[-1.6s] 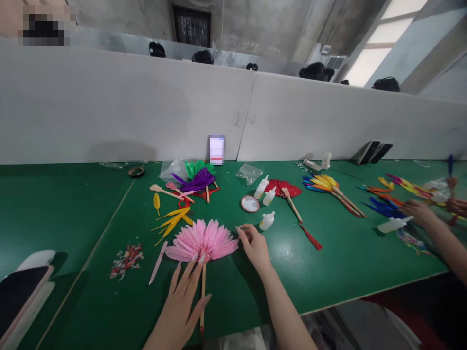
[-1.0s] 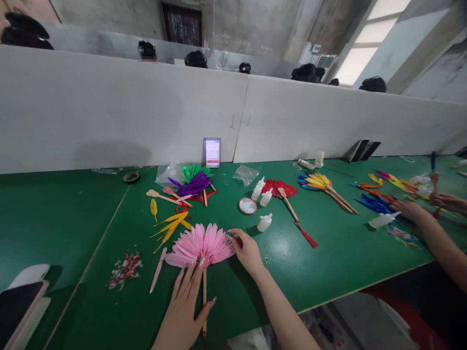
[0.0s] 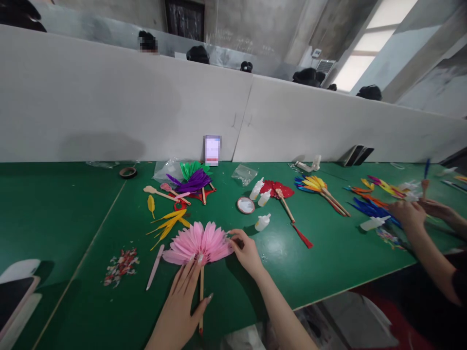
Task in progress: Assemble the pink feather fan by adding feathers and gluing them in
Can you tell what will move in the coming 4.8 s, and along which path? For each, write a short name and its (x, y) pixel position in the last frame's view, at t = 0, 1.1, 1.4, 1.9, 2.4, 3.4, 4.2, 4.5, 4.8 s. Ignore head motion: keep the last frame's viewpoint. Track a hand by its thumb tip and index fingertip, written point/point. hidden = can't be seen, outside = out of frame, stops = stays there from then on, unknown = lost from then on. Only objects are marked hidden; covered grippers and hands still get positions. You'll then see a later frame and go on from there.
left hand: (203, 292)/(203, 263) (204, 216)/(206, 213) (197, 215)/(199, 211) (210, 220)/(211, 216) (211, 222)/(212, 217) (206, 221)/(207, 217) (215, 222)/(215, 217) stops
right hand: (230, 241)/(229, 235) (226, 266)/(231, 245) (295, 241)/(302, 225) (204, 276)/(210, 245) (196, 281)/(201, 248) unknown

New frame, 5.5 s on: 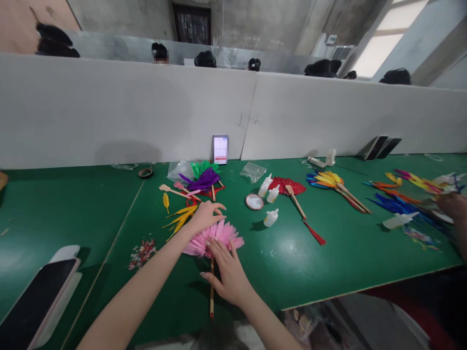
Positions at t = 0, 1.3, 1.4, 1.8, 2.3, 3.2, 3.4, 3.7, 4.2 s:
left hand: (226, 216)/(226, 210) (220, 215)/(223, 210) (219, 215)/(223, 210) (218, 216)/(220, 212) (216, 215)/(219, 212) (222, 216)/(217, 222) stops

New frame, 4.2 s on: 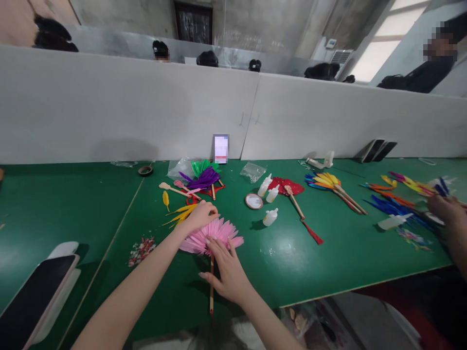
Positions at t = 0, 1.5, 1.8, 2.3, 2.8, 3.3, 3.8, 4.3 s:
left hand: (221, 214)/(217, 219) (217, 274)/(211, 248) (214, 273)/(208, 247) (214, 272)/(208, 246) (200, 263)/(191, 242) (185, 218)/(185, 214) (196, 222)/(194, 222) (201, 218)/(201, 221)
right hand: (202, 276)/(205, 243) (223, 215)/(224, 210) (218, 217)/(217, 216) (220, 217)/(220, 216) (226, 213)/(224, 213) (232, 210)/(229, 211) (230, 211)/(227, 214) (226, 215)/(224, 217)

